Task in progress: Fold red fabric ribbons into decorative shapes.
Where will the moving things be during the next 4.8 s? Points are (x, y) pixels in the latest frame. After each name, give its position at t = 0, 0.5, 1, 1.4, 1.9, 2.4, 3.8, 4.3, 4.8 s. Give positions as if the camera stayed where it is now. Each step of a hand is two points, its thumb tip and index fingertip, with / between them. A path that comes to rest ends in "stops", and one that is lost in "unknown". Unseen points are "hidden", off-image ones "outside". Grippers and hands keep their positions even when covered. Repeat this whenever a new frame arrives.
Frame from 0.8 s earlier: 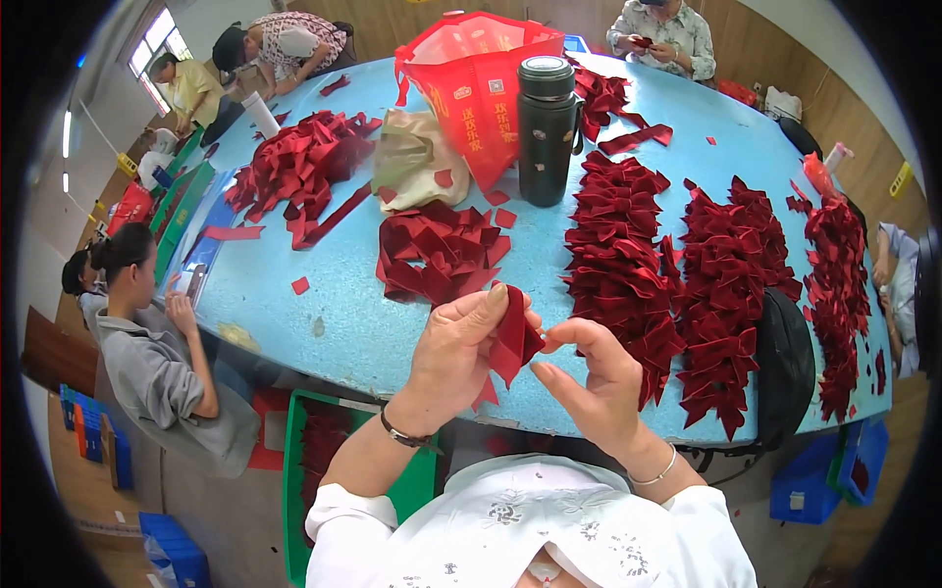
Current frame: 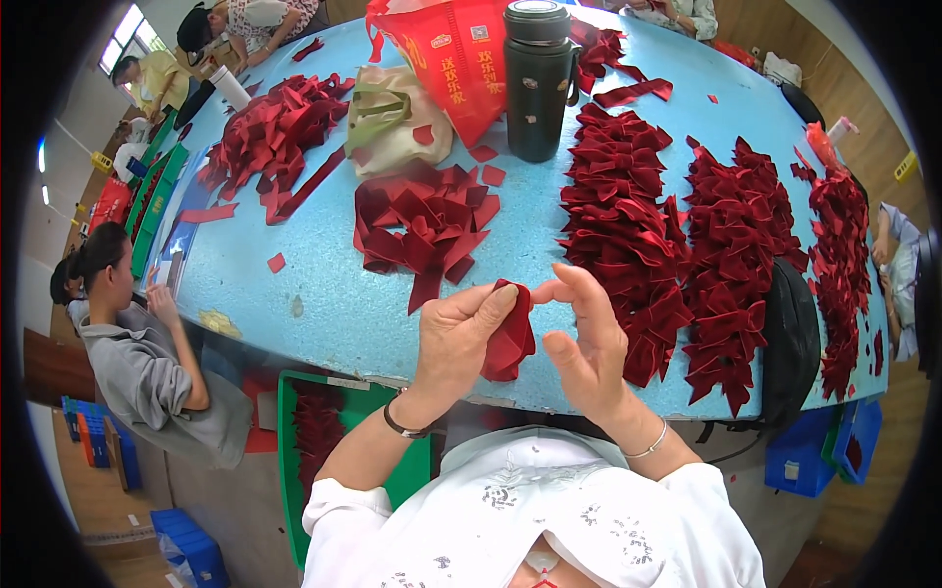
red velvet ribbon piece: (509, 334) (520, 338) (524, 346) (523, 339) (530, 330) (519, 335) (517, 376) (517, 379) (520, 366)
left hand: (508, 293)/(522, 294) (529, 313)/(532, 300) (532, 316)/(535, 302) (529, 312)/(533, 299) (524, 301)/(528, 294) (508, 294)/(523, 296) (498, 337)/(525, 333) (508, 338)/(524, 326) (499, 337)/(506, 319)
right hand: (523, 340)/(556, 275) (544, 336)/(543, 298) (546, 338)/(551, 329) (543, 342)/(547, 339) (544, 339)/(543, 328) (520, 377)/(531, 352) (534, 373)/(521, 357) (519, 371)/(510, 362) (522, 350)/(516, 357)

